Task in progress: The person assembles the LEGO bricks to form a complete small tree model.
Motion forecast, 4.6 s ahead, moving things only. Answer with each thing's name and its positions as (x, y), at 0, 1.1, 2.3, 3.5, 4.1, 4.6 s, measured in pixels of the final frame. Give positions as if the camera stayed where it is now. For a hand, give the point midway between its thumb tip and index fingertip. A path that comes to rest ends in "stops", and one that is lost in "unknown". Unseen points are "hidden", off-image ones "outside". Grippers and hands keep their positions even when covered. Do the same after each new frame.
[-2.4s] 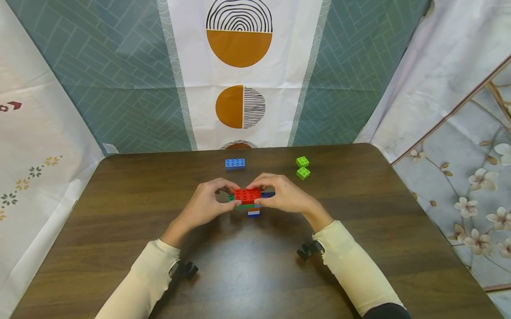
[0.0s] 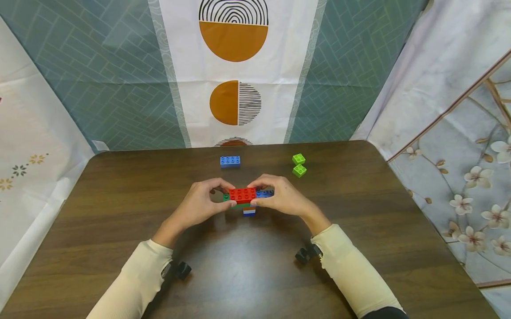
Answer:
lime green 2x2 LEGO brick: (299, 170) (299, 170) (285, 166) (263, 193) stops
right hand: (247, 197) (299, 167) (287, 167) (263, 193) stops

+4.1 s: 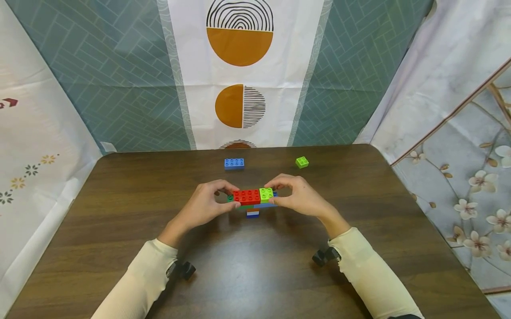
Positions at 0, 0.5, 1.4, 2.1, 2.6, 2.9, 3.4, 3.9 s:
left hand: (237, 200) (237, 200) (237, 200) (237, 200) (231, 184) (227, 167) (228, 159) (227, 161)

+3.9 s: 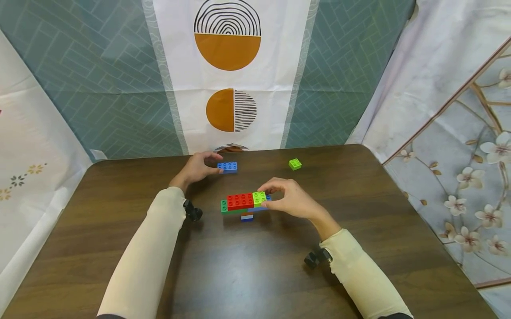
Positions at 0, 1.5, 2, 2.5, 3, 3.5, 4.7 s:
light blue 2x4 LEGO brick: (228, 167) (227, 162) (233, 170) (241, 188) (246, 194) stops
left hand: (219, 165) (218, 164) (222, 172) (229, 189) (234, 196) stops

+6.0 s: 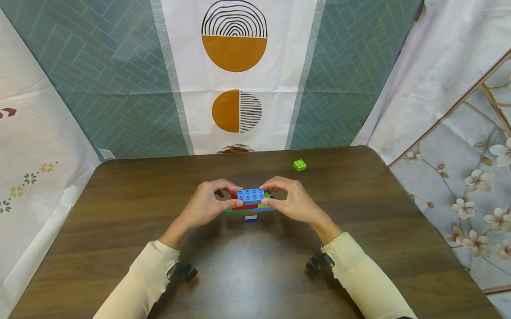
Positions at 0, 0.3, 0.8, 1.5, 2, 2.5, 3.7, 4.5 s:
lime green 2x2 LEGO brick: (299, 165) (299, 165) (299, 165) (299, 165) (299, 165) (299, 165) (297, 166) (287, 165)
right hand: (259, 197) (258, 197) (258, 198) (265, 189) (287, 164) (300, 159) (298, 166) (288, 165)

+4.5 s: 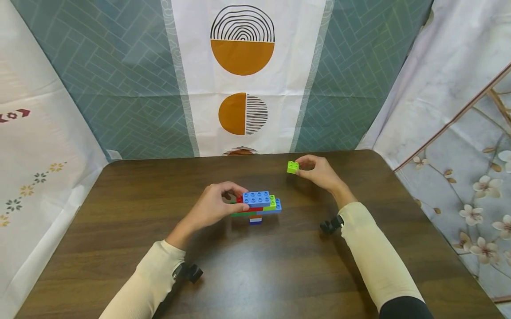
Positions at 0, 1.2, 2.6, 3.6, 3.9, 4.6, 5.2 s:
lime green 2x2 LEGO brick: (293, 167) (261, 184) (257, 193) stops
right hand: (293, 167) (263, 184) (259, 197) (258, 196) (259, 196) (258, 197) (264, 201)

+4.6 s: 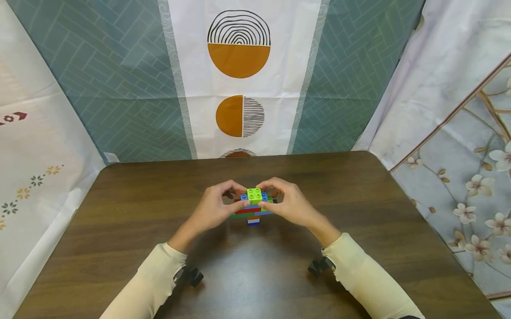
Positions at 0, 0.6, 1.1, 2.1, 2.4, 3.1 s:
red 2x4 LEGO brick: (248, 211) (248, 210) (247, 201) (248, 183) stops
lime green 2x2 LEGO brick: (266, 209) (266, 206) (264, 199) (260, 183) stops
light blue 2x4 LEGO brick: (254, 204) (253, 203) (252, 193) (251, 176) stops
lime green 2x2 LEGO brick: (255, 195) (253, 195) (252, 184) (251, 169) (249, 170) (248, 174)
multicolored LEGO tree base with trunk: (253, 216) (253, 216) (252, 210) (252, 197) stops
left hand: (245, 199) (239, 203) (238, 193) (239, 178) stops
right hand: (256, 198) (261, 201) (260, 191) (258, 176) stops

